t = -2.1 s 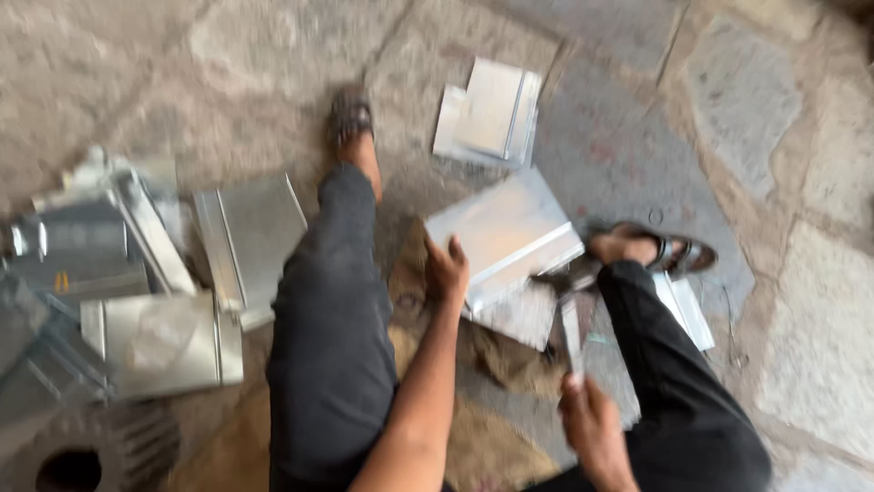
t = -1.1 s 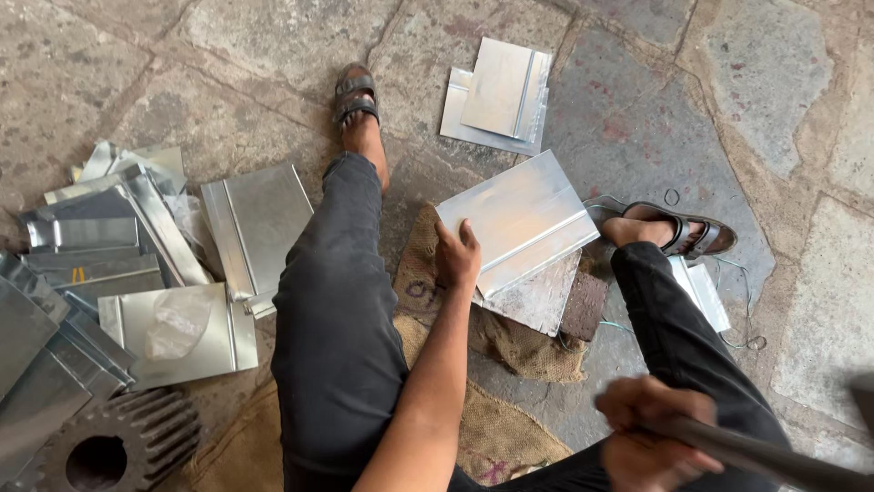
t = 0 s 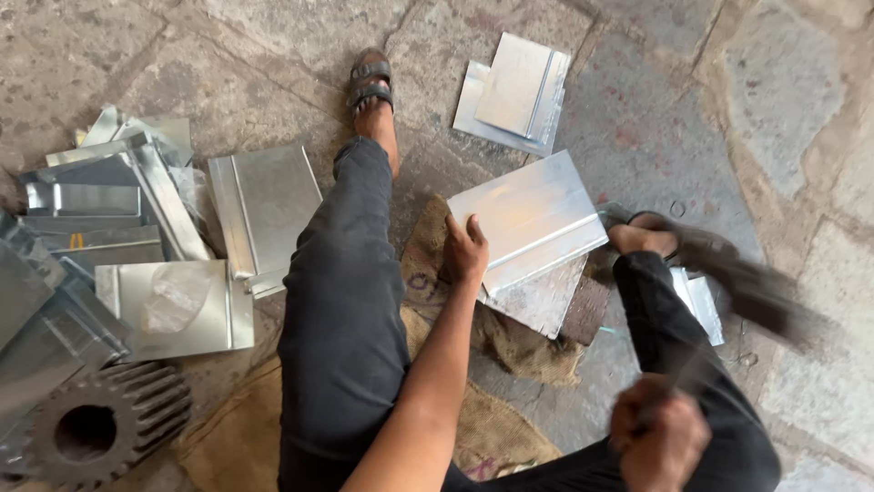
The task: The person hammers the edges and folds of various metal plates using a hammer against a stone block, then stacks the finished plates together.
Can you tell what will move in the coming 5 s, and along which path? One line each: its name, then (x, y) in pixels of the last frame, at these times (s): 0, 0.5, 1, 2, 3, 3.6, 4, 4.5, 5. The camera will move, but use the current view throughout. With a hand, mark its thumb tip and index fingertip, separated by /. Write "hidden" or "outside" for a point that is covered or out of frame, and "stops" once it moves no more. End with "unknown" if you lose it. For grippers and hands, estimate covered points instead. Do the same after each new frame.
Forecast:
ball-peen hammer: (699, 355) (550, 339) (564, 353) (562, 341) (608, 368) (648, 374) (600, 349) (632, 349) (586, 342)
ribbed metal plate: (527, 221) (529, 225) (535, 242) (534, 233) (554, 242) (539, 274) (525, 260) (523, 253) (492, 263)
left hand: (475, 221)/(462, 225) (472, 219)/(456, 216) (474, 224)/(450, 218) (471, 225)/(449, 220) (589, 288)/(597, 287) (571, 303)/(605, 267) (540, 261)/(526, 211) (543, 267)/(543, 232) (533, 257)/(548, 232)
right hand: (660, 383)/(624, 392) (567, 387)/(557, 402) (573, 375)/(560, 400) (572, 371)/(561, 396) (622, 376)/(588, 389) (655, 389)/(616, 396) (608, 367)/(575, 381) (624, 377)/(599, 386) (586, 357)/(579, 352)

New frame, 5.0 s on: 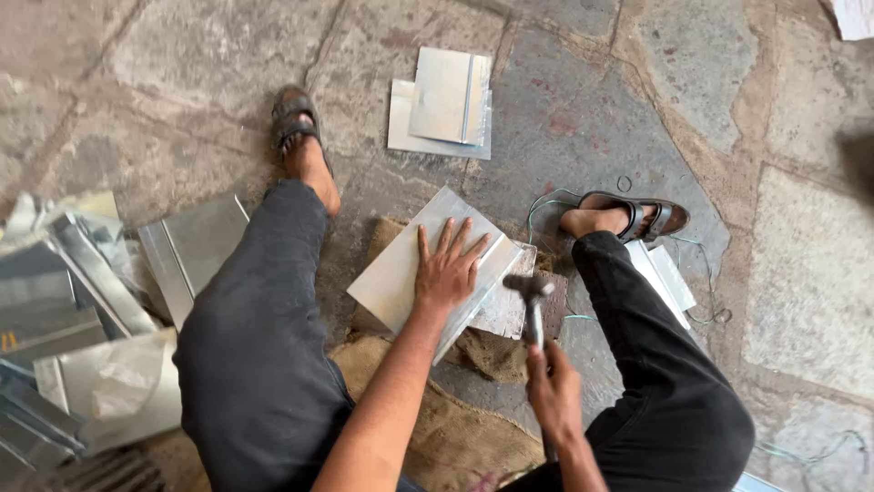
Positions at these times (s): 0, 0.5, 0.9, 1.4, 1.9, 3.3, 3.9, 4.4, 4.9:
ball-peen hammer: (535, 335) (564, 293) (546, 293) (574, 286) (540, 295) (532, 322) (516, 341) (579, 321) (561, 342)
ribbed metal plate: (437, 273) (443, 277) (443, 273) (448, 262) (448, 263) (449, 258) (451, 252) (454, 239) (454, 239)
left hand: (475, 261)/(485, 233) (479, 257)/(490, 231) (482, 254)/(491, 226) (481, 259)/(489, 228) (478, 249)/(486, 216) (477, 235)/(477, 201) (478, 232)/(475, 198) (477, 236)/(471, 204) (476, 232)/(467, 201)
right hand: (536, 350)/(531, 346) (557, 297)/(555, 303) (544, 302)/(550, 302) (562, 303)/(564, 313) (540, 308)/(543, 315) (526, 335)/(535, 335) (522, 355)/(522, 361) (565, 343)/(555, 351) (545, 343)/(543, 350)

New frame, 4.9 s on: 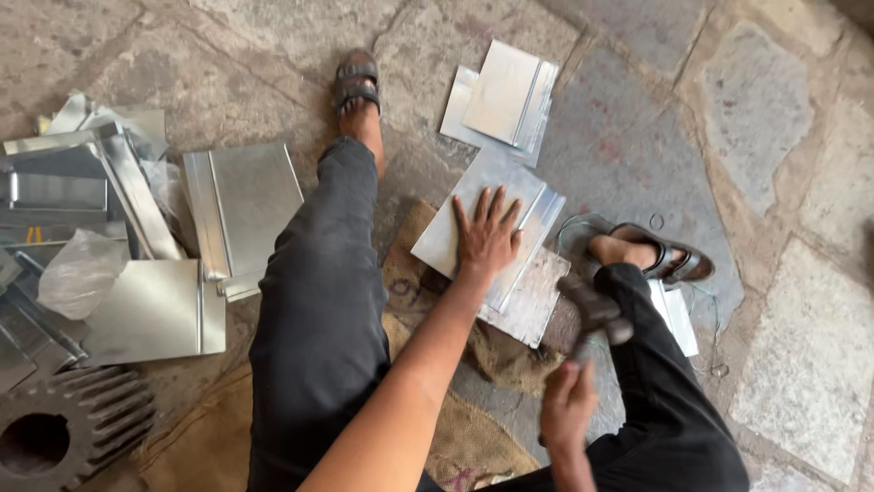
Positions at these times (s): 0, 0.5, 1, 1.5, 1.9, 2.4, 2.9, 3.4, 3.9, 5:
ball-peen hammer: (582, 353) (535, 339) (537, 357) (541, 355) (571, 342) (570, 310) (559, 355) (552, 338) (570, 376) (595, 357)
ribbed metal plate: (488, 230) (486, 228) (492, 225) (543, 91) (515, 84) stops
ribbed metal plate: (244, 210) (244, 210) (244, 210) (244, 210) (244, 210) (244, 210) (267, 252) (475, 134) (550, 263) (540, 252)
left hand: (518, 227)/(517, 194) (514, 223)/(512, 190) (471, 189)/(448, 158) (509, 89)/(479, 75) (293, 24)/outside (236, 354)/(203, 352) (253, 266)/(215, 268) (370, 189)/(388, 144) (512, 295)/(517, 270) (506, 231)/(479, 195)
right hand: (567, 351)/(559, 357) (530, 351)/(538, 352) (541, 366)/(528, 389) (546, 362)/(534, 387) (566, 358)/(574, 355) (540, 352)/(561, 324) (555, 383)/(572, 361) (538, 387)/(550, 359) (560, 393)/(559, 378) (596, 375)/(575, 371)

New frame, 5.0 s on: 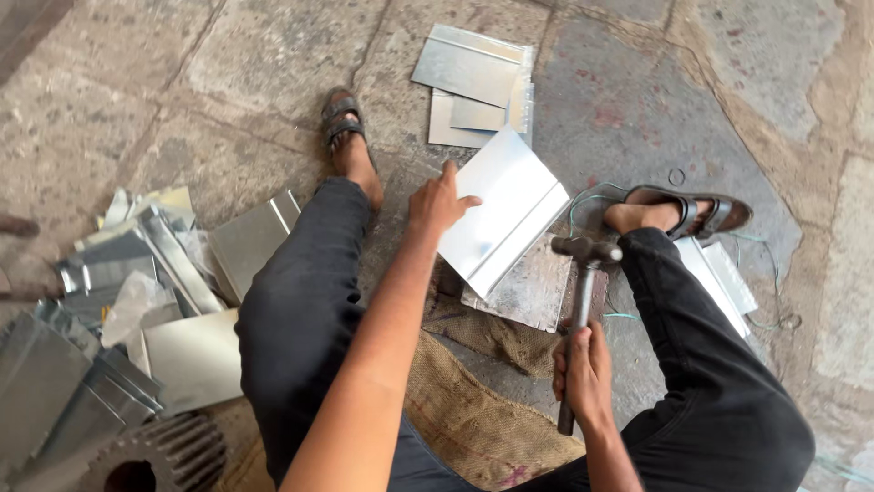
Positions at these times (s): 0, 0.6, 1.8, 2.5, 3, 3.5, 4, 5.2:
ball-peen hammer: (580, 312) (721, 404) (695, 317) (821, 382) (569, 314) (621, 303) (827, 457) (718, 303)
ribbed metal plate: (498, 212) (499, 200) (498, 206) (493, 208) (491, 214) (493, 213) (486, 222) (484, 226)
right hand: (580, 330)/(563, 330) (664, 385)/(627, 375) (658, 370)/(636, 376) (677, 394)/(642, 384) (571, 366)/(564, 384) (577, 348)/(574, 364) (769, 452)/(703, 406) (681, 378)/(647, 369)

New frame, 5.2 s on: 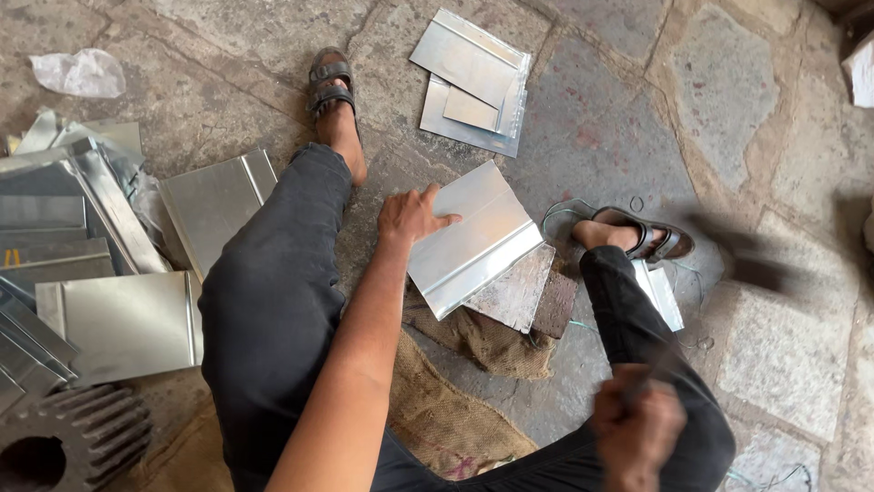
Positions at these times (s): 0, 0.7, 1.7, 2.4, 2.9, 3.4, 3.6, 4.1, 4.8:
ball-peen hammer: (686, 328) (764, 336) (575, 325) (618, 329) (816, 394) (655, 301) (556, 303) stops
left hand: (459, 224)/(434, 191) (460, 227)/(435, 190) (451, 229)/(426, 199) (451, 230)/(426, 201) (449, 231)/(424, 206) (451, 232)/(425, 204) (452, 229)/(424, 203) (454, 220)/(428, 191) (468, 227)/(438, 178)
right hand: (655, 392)/(619, 383) (693, 385)/(655, 378) (574, 351)/(561, 368) (596, 358)/(585, 348) (750, 405)/(696, 368) (620, 350)/(594, 363) (568, 335)/(559, 359) (558, 342)/(547, 361) (560, 344)/(549, 353)

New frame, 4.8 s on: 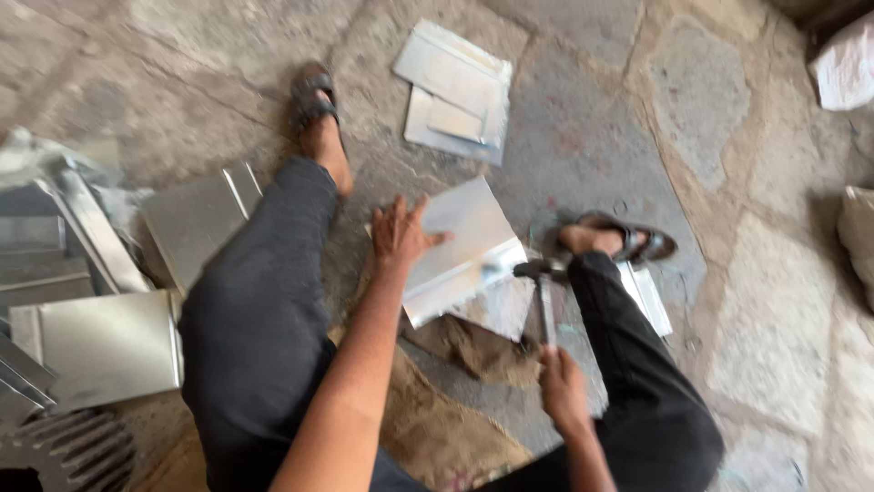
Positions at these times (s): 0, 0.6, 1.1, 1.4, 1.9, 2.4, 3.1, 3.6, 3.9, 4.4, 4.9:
ball-peen hammer: (548, 314) (541, 319) (619, 335) (623, 306) (554, 325) (560, 339) (529, 333) (623, 385) (622, 327) (527, 342) (541, 347)
ribbed metal plate: (455, 251) (453, 249) (459, 247) (462, 247) (467, 251) (471, 244) (477, 243) (478, 243) (481, 237) (478, 237) (476, 228)
left hand: (454, 235)/(424, 187) (454, 235)/(425, 189) (457, 240)/(430, 194) (462, 240)/(432, 194) (465, 236)/(437, 190) (467, 235)/(439, 192) (473, 230)/(443, 188) (474, 231)/(445, 189) (474, 225)/(446, 187) (468, 219)/(440, 181) (463, 215)/(432, 180)
right hand: (548, 351)/(538, 360) (545, 352)/(538, 358) (594, 359)/(575, 347) (620, 359)/(594, 364) (553, 359)/(539, 375) (545, 360)/(533, 375) (538, 364)/(524, 378) (576, 380)/(570, 368) (604, 387)/(587, 380) (524, 391)/(523, 392) (524, 369)/(514, 388)

